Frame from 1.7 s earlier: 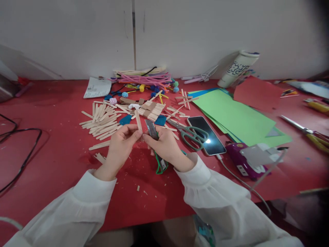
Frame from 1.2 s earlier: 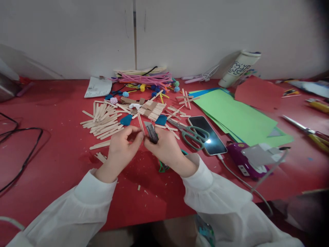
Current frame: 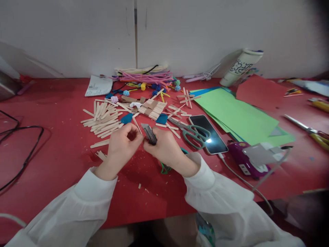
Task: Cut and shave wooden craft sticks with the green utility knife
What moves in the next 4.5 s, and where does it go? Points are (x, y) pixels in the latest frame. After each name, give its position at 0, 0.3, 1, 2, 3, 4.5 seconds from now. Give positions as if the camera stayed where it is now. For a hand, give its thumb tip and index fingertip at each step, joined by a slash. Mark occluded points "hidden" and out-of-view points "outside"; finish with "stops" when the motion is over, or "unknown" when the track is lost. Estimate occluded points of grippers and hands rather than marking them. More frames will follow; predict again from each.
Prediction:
green utility knife: (156, 148) (160, 151) (164, 146) (158, 146) (159, 148) (161, 148)
wooden craft stick: (138, 127) (139, 129) (145, 123) (141, 123) stops
left hand: (138, 135)/(138, 137) (139, 135)/(137, 138) (142, 135)/(136, 144) (142, 130)/(144, 134) stops
right hand: (146, 142)/(152, 142) (148, 143)/(150, 140) (146, 132)/(154, 135) (146, 133)/(152, 141) stops

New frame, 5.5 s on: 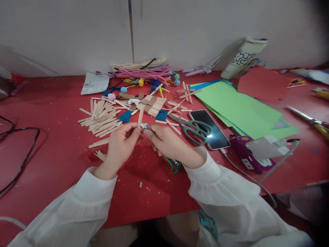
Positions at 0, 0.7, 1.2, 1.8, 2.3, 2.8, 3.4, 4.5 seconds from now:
green utility knife: (161, 149) (161, 149) (161, 154) (159, 148) (162, 155) (165, 155) (158, 140) (160, 142)
left hand: (142, 128)/(142, 129) (140, 130)/(142, 134) (138, 128)/(142, 131) (139, 128)/(142, 131) (138, 128)/(141, 130) (139, 127)/(141, 128) (141, 128)/(144, 127) (145, 133)/(152, 132)
right hand: (145, 132)/(151, 140) (144, 134)/(148, 141) (142, 130)/(146, 142) (142, 134)/(149, 140) (142, 130)/(145, 143) (144, 128)/(146, 141) (142, 129)/(148, 130) (145, 128)/(150, 131)

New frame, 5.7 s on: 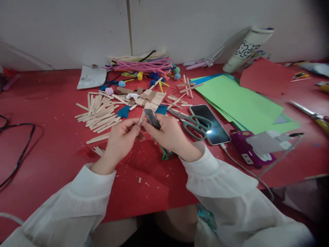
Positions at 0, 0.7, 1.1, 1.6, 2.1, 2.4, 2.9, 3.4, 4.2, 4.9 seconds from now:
green utility knife: (159, 135) (161, 135) (165, 132) (158, 137) (158, 140) (159, 142) (161, 147) (161, 149) (159, 150) (158, 144)
wooden craft stick: (141, 121) (143, 128) (148, 120) (136, 115) stops
left hand: (141, 126)/(146, 123) (144, 125)/(143, 138) (147, 129)/(148, 132) (140, 122)/(140, 120) (138, 120)/(139, 121) (137, 122)/(139, 125) (137, 124)/(138, 128) (137, 125)/(138, 128) (136, 124)/(139, 124) (137, 120)/(138, 121)
right hand: (145, 122)/(153, 129) (145, 121)/(150, 124) (150, 114)/(156, 119) (144, 122)/(153, 130) (142, 126)/(150, 134) (143, 128)/(150, 135) (141, 128)/(145, 137) (142, 128)/(146, 137) (139, 127)/(144, 137) (142, 128)/(148, 135)

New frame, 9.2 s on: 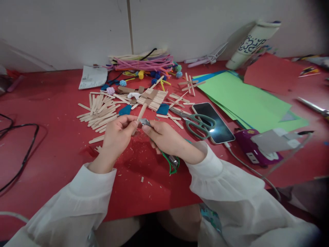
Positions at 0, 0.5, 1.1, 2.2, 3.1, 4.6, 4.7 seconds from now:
green utility knife: (161, 147) (160, 145) (160, 144) (161, 144) (161, 143) (160, 134) (159, 134)
wooden craft stick: (140, 117) (140, 115) (141, 119) (139, 116) (141, 120) (145, 124) (145, 124)
left hand: (139, 122)/(139, 121) (139, 121)/(139, 121) (139, 123)/(140, 124) (141, 121)/(139, 121) (141, 123)/(142, 125) (141, 125)/(141, 129) (140, 126)/(140, 130)
right hand: (143, 128)/(147, 135) (143, 127)/(147, 134) (144, 129)/(147, 135) (144, 127)/(148, 134) (146, 128)/(148, 132) (145, 120)/(153, 126) (145, 120)/(153, 127)

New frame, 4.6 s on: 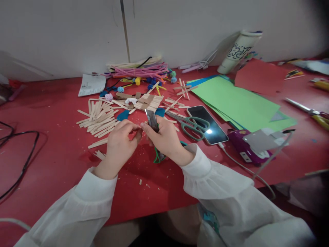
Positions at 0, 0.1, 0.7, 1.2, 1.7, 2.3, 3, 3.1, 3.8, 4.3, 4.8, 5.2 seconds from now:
green utility knife: (156, 137) (156, 138) (156, 138) (163, 135) (162, 134) (161, 135) (154, 137) (156, 135) (158, 138) (158, 139) (160, 142) (159, 142)
wooden craft stick: (142, 128) (142, 128) (142, 128) (140, 131) (144, 133) (144, 131) (133, 116) (133, 115) (133, 113) (137, 114) (139, 114) (139, 116)
left hand: (138, 130)/(139, 133) (138, 130)/(138, 134) (134, 130)/(133, 136) (129, 125)/(127, 133) (142, 128)/(142, 134) (149, 133)/(143, 142) (134, 121)/(136, 124) (135, 118)/(137, 121) (138, 118)/(134, 123) (139, 119)/(137, 122) stops
right hand: (142, 124)/(149, 130) (141, 124)/(149, 130) (141, 122)/(148, 129) (148, 115)/(155, 123) (147, 117)/(154, 123) (145, 119)/(152, 125) (142, 128)/(146, 132) (145, 126)/(148, 130) (146, 129)/(144, 130) stops

